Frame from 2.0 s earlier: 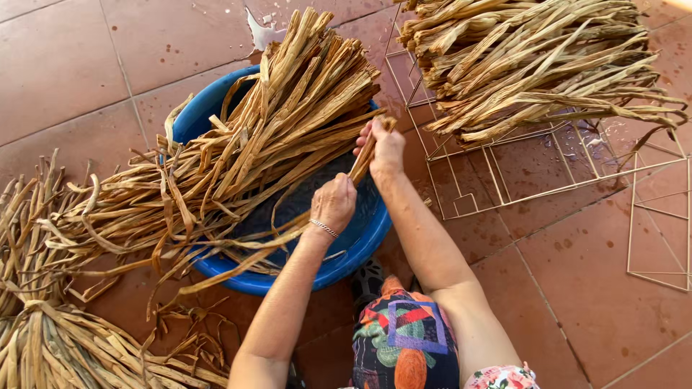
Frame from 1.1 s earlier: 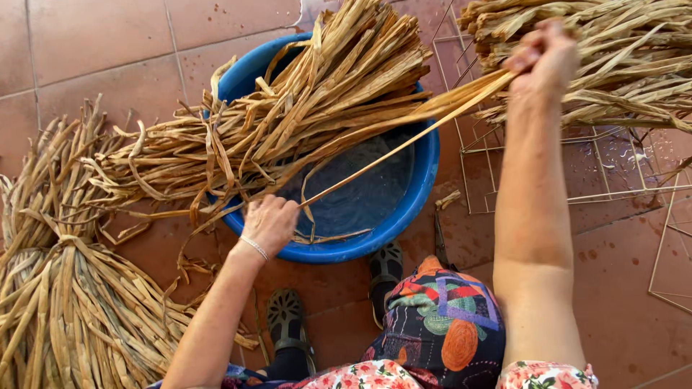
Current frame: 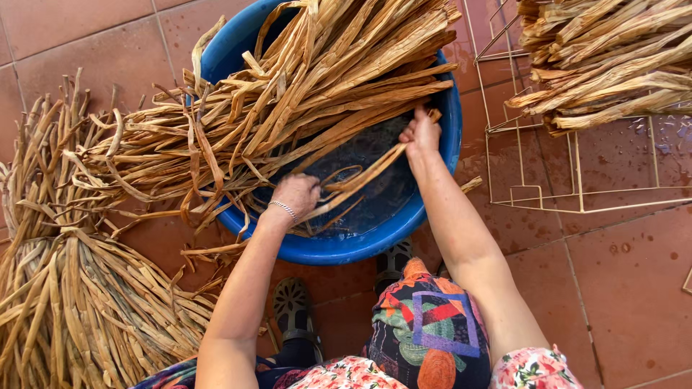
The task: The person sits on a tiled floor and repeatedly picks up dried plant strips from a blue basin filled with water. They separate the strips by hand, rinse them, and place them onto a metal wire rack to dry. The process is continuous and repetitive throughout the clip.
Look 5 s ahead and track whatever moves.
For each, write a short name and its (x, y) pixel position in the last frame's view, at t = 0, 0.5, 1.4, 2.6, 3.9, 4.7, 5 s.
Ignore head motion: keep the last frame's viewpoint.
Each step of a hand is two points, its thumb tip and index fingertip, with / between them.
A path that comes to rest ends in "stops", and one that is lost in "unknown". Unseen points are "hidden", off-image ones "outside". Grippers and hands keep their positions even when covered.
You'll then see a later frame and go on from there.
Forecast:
handful of dried plant strips: (365, 176) (365, 146) (392, 138) (367, 153) (372, 162) (360, 162) (362, 162)
left hand: (317, 189)/(315, 187) (366, 159)/(358, 137) (377, 154)/(368, 142) (354, 159)/(350, 161) (369, 158)/(365, 155) (344, 165)/(342, 152) (334, 159)/(336, 143)
right hand: (417, 96)/(420, 112) (375, 137)/(382, 136) (415, 119)/(416, 115) (382, 160)/(375, 148) (378, 167)/(375, 159) (380, 171)/(374, 153) (388, 165)/(388, 161)

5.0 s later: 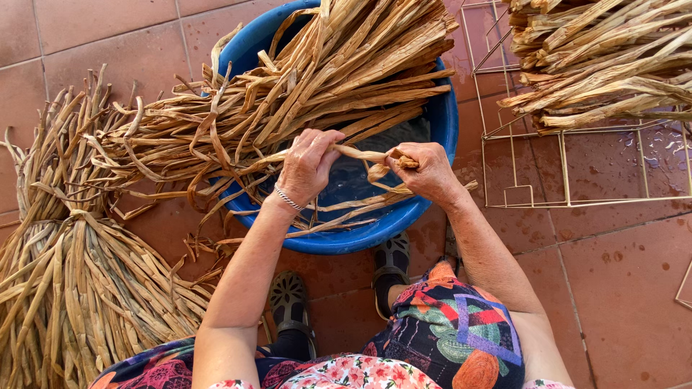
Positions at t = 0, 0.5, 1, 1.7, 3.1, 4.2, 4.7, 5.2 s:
handful of dried plant strips: (363, 157) (369, 154) (382, 175) (391, 166) (375, 180) (418, 154) (412, 143) (411, 110)
left hand: (337, 153)/(339, 137) (349, 151)/(349, 152) (366, 173)/(364, 178) (387, 162)/(385, 157) (341, 198)/(342, 190) (414, 165)/(411, 168) (397, 174)/(390, 177) (362, 186)/(355, 193)
right hand: (387, 161)/(388, 157) (382, 161)/(382, 152) (388, 159)/(388, 154) (396, 164)/(387, 150) (390, 157)/(397, 152) (434, 93)/(425, 103) (489, 20)/(476, 30) outside

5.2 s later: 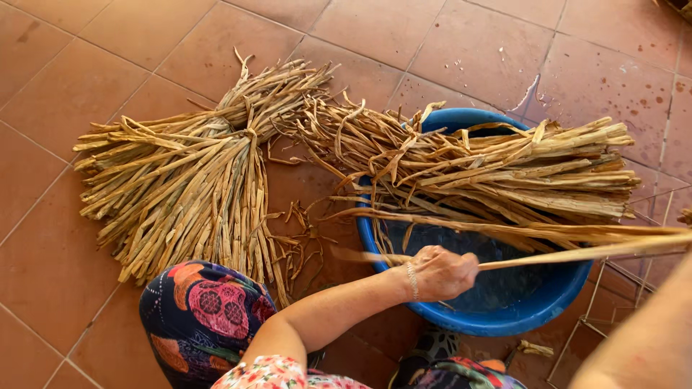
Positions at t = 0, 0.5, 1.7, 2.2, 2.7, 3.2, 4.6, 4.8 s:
handful of dried plant strips: (541, 249) (569, 285) (431, 291) (428, 287) (401, 277) (421, 284) (507, 275) (504, 272)
left hand: (470, 273)/(459, 274) (401, 254)/(400, 253) (433, 233)/(433, 230) (386, 242)/(394, 234) (418, 257)/(415, 249) (438, 235)/(436, 233) (439, 266)/(433, 267) (399, 238)/(392, 240)

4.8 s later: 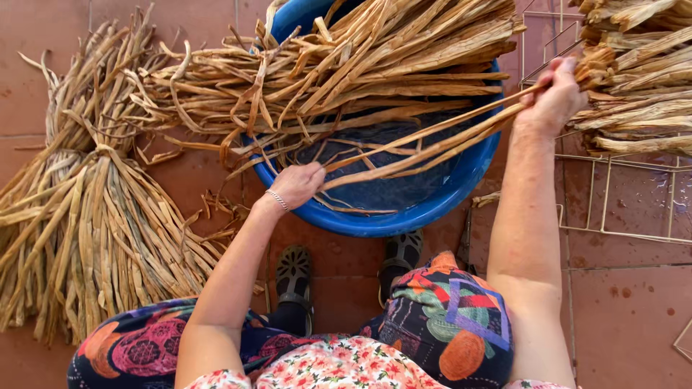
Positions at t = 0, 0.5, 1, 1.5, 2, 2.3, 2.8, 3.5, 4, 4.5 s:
handful of dried plant strips: (432, 149) (385, 182) (401, 166) (410, 159) (447, 140) (469, 125) (491, 107) (378, 178) (396, 185) (398, 183)
left hand: (325, 171)/(321, 176) (375, 126)/(374, 113) (372, 160)/(369, 156) (411, 138)/(407, 131) (438, 147)/(429, 151) (424, 170)/(416, 173) (337, 169)/(334, 169) (362, 45)/(350, 34) (385, 137)/(385, 131) (328, 160)/(329, 156)
right hand: (566, 58)/(551, 61) (394, 151)/(393, 145) (437, 114)/(438, 117) (416, 118)/(413, 117) (488, 82)/(476, 92) (622, 19)/(599, 24) outside/(672, 3) (364, 156)/(360, 159) (403, 144)/(397, 148) (424, 141)/(422, 137)

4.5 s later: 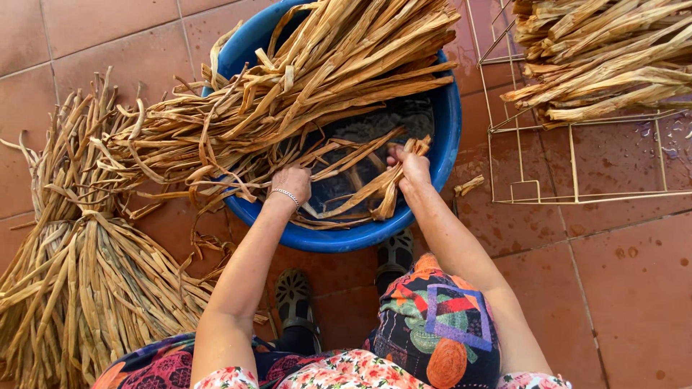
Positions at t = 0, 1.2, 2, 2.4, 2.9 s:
handful of dried plant strips: (381, 186) (391, 169) (403, 156) (423, 106) (445, 84)
left hand: (307, 179)/(308, 174) (383, 158)/(381, 148) (401, 137)/(397, 144) (426, 120)/(423, 126) (432, 115)/(430, 114)
right hand: (396, 140)/(394, 137) (388, 126)/(386, 127) (403, 100)/(402, 103) (453, 39)/(449, 49) outside

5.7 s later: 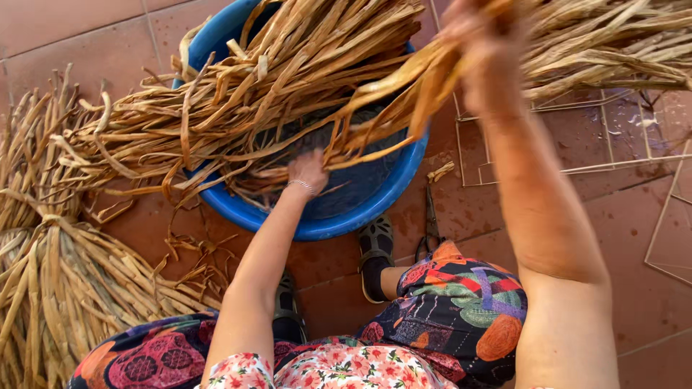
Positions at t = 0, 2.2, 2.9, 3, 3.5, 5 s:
handful of dried plant strips: (405, 97) (415, 112) outside outside (618, 44) (570, 69)
left hand: (326, 166)/(320, 151) outside (446, 109)/(469, 105) (377, 149)/(389, 144) (290, 185)/(292, 181) (344, 182)/(342, 179)
right hand: (482, 26)/(491, 4) (448, 72)/(440, 55) outside (656, 49)/(661, 60) (514, 58)/(516, 43) (373, 136)/(374, 131)

